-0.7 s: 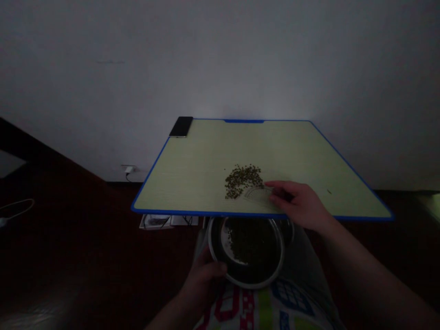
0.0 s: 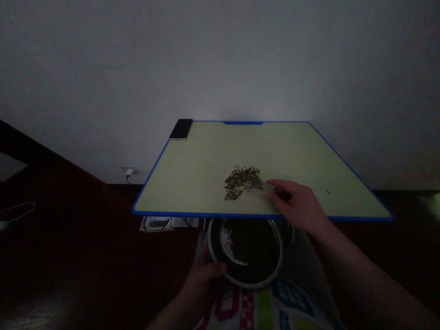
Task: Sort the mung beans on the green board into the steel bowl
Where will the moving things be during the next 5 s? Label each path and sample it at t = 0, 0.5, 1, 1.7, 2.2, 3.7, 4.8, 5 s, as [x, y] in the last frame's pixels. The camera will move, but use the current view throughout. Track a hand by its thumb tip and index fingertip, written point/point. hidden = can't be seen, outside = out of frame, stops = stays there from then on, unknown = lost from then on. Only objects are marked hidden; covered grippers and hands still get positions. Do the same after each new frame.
clear plastic protractor: [262, 192] [273, 184] [264, 185] [262, 191] [258, 187] [256, 194] [261, 194] [258, 197]
right hand: [272, 193]/[266, 183] [281, 189]/[276, 178] [272, 187]/[266, 177] [272, 193]/[265, 182] [265, 190]/[260, 179] [268, 197]/[260, 185] [272, 198]/[266, 185] [269, 200]/[263, 187]

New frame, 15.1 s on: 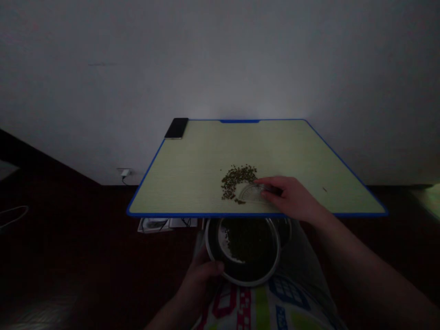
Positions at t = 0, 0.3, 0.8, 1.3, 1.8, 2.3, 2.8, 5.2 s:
clear plastic protractor: [250, 192] [253, 191] [249, 194] [247, 191] [247, 194] [246, 199] [245, 203] [289, 179]
steel bowl of mung beans: [243, 246] [243, 246] [243, 246] [243, 246] [243, 246] [243, 245] [243, 245] [221, 223]
left hand: [226, 269]/[227, 234] [225, 269]/[226, 232] [225, 269]/[226, 231] [225, 269]/[227, 231] [226, 268]/[228, 232] [226, 268]/[227, 233] [226, 268]/[227, 234] [217, 248]/[214, 247]
right hand: [264, 192]/[253, 182] [266, 191]/[255, 182] [261, 191]/[249, 183] [259, 191]/[247, 182] [260, 193]/[247, 184] [258, 197]/[246, 188] [257, 201]/[245, 192] [300, 181]/[292, 171]

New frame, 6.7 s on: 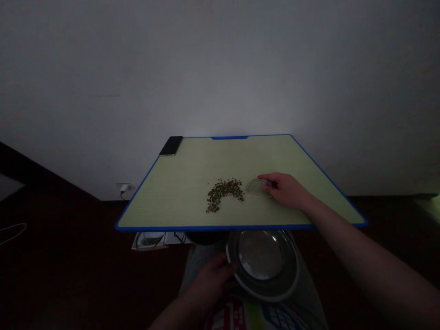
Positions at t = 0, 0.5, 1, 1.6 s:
nearly empty steel bowl: [262, 259] [258, 267] stops
left hand: [241, 263]/[245, 257] [233, 276]/[242, 268] [233, 277]/[241, 270] [234, 279]/[242, 272]

